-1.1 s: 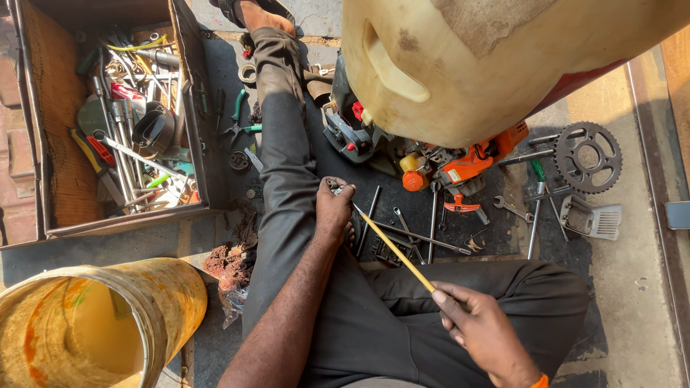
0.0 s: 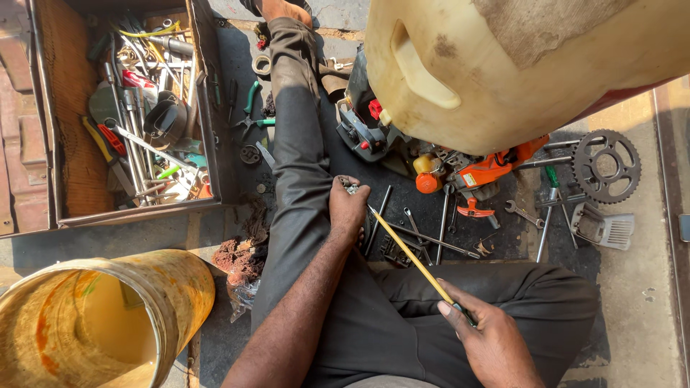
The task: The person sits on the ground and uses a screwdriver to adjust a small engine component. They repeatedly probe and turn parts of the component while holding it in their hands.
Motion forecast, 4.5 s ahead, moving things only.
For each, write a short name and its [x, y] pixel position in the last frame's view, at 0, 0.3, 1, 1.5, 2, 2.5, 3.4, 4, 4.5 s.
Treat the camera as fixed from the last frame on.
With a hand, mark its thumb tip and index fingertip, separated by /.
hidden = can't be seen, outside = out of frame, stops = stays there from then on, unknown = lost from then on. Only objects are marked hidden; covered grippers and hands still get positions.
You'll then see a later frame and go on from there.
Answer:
yellow-shaft screwdriver with green handle: [428, 276] [433, 274] [454, 246] [437, 207] [449, 225] stops
small metal carburetor: [350, 186] [350, 184] [356, 199] [369, 211] [438, 241] [438, 248] [434, 255] [438, 257] [455, 241]
left hand: [364, 193]/[355, 186] [365, 185]/[356, 180] [353, 187]/[361, 184] [375, 201]/[370, 200] [422, 225]/[431, 225] [423, 226]/[440, 237] [422, 232]/[433, 251] [418, 233]/[430, 251] outside
right hand: [440, 303]/[441, 278] [458, 293]/[442, 286] [480, 280]/[484, 266] [477, 231]/[482, 215] [433, 269]/[448, 232] [459, 266]/[450, 230] [456, 274]/[435, 237] [449, 265]/[433, 240] [467, 231]/[451, 230]

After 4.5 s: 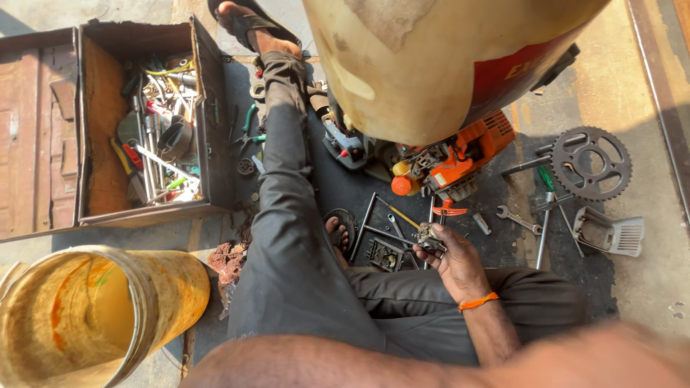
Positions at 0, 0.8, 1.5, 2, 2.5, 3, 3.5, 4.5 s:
small metal carburetor: [430, 240] [424, 238] [422, 239] [423, 245] [420, 243] [422, 249] [412, 249] [405, 254]
left hand: outside [379, 116]/[363, 64] [370, 71]/[340, 11] [454, 345]/[471, 301] [412, 253]/[402, 229] [437, 260]/[430, 230] [427, 256]/[426, 232] [421, 259]/[417, 243]
right hand: [441, 230]/[427, 230] [435, 228]/[423, 230] [432, 226]/[419, 229] [433, 233]/[413, 226] [432, 235]/[414, 232] [441, 240]/[419, 229] [445, 239]/[414, 228] [438, 243]/[403, 231]

